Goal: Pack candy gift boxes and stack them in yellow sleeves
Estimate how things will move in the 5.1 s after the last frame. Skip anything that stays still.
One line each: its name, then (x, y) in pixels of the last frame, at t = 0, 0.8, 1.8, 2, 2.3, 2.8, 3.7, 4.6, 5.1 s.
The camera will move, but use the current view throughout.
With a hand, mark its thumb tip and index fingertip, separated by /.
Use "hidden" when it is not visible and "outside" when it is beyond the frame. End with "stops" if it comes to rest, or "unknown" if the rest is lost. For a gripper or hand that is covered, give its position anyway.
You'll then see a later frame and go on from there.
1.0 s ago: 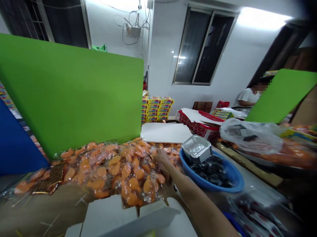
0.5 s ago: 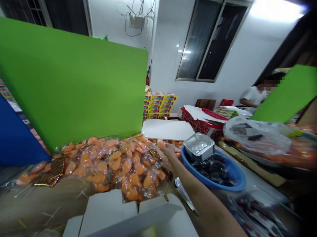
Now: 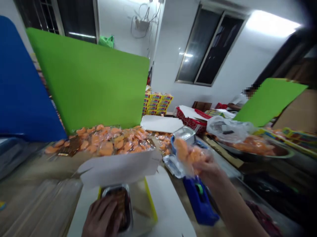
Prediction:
yellow printed candy gift box: (128, 196) (128, 196) (130, 206) (131, 207) (131, 214) (128, 178) (127, 177) (124, 178) (124, 180)
clear bag of orange candy: (189, 155) (135, 194) (145, 211) (147, 219) hidden hidden hidden hidden hidden
foil tray filled with candy packets: (117, 207) (117, 207) (117, 228) outside hidden hidden hidden hidden hidden
left hand: (116, 214)/(118, 204) (119, 230)/(120, 208) (96, 225)/(100, 202) (97, 228)/(101, 201) outside/(100, 217) (110, 196)/(108, 182) (101, 176)/(101, 162) (103, 184)/(109, 179) (114, 184)/(119, 177)
right hand: (187, 163)/(183, 157) (131, 199)/(134, 182) (153, 189)/(149, 194) (154, 200)/(148, 190) outside/(150, 199) (152, 193)/(149, 175) (148, 187)/(144, 175) (141, 184)/(137, 167) (141, 181)/(136, 169)

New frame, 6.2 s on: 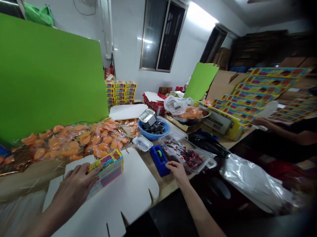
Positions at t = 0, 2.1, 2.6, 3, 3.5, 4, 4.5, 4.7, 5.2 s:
yellow printed gift box blank, white inside: (114, 196) (114, 196) (114, 196) (114, 196) (114, 196) (112, 203) (111, 206) (109, 208) (106, 216)
left hand: (92, 176)/(102, 165) (99, 185)/(96, 171) unknown

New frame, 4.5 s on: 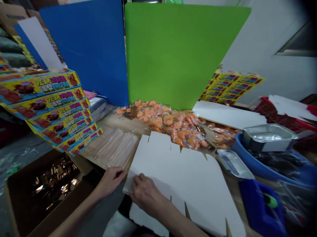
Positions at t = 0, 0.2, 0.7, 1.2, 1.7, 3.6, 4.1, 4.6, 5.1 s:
yellow printed gift box blank, white inside: (178, 181) (167, 177) (162, 178) (167, 162) (174, 138) (205, 167) (210, 172) (214, 175) (201, 168)
left hand: (127, 171)/(122, 181) (130, 171)/(122, 183) (132, 175)/(126, 179) (160, 206)/(168, 181) (161, 187)/(172, 185) (178, 169)/(178, 161) (175, 189)/(185, 174) (189, 191)/(196, 173) (202, 211)/(212, 188)
right hand: (132, 193)/(134, 192) (134, 191)/(134, 194) (133, 149)/(138, 150) (149, 148)/(149, 138) (129, 151)/(128, 139) (144, 158)/(155, 144) unknown

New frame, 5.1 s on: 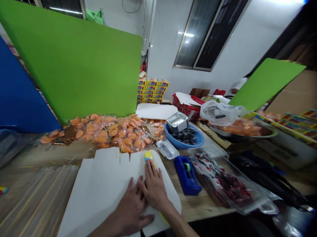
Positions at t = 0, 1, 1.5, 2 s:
yellow printed gift box blank, white inside: (121, 191) (118, 198) (124, 187) (128, 183)
left hand: (152, 219)/(155, 188) (158, 212)/(155, 218) (160, 222)/(152, 230) (144, 157)/(143, 155)
right hand: (142, 179)/(145, 163) (176, 205)/(176, 207) (158, 158)/(157, 152) (157, 156)/(153, 153)

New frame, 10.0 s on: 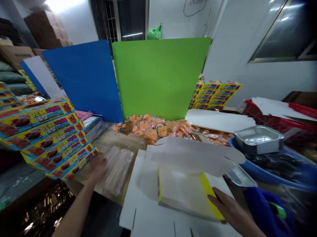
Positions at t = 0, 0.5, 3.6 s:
yellow printed gift box blank, white inside: (188, 183) (186, 181) (215, 168)
right hand: (206, 195)/(210, 199) (202, 190)/(210, 199) outside

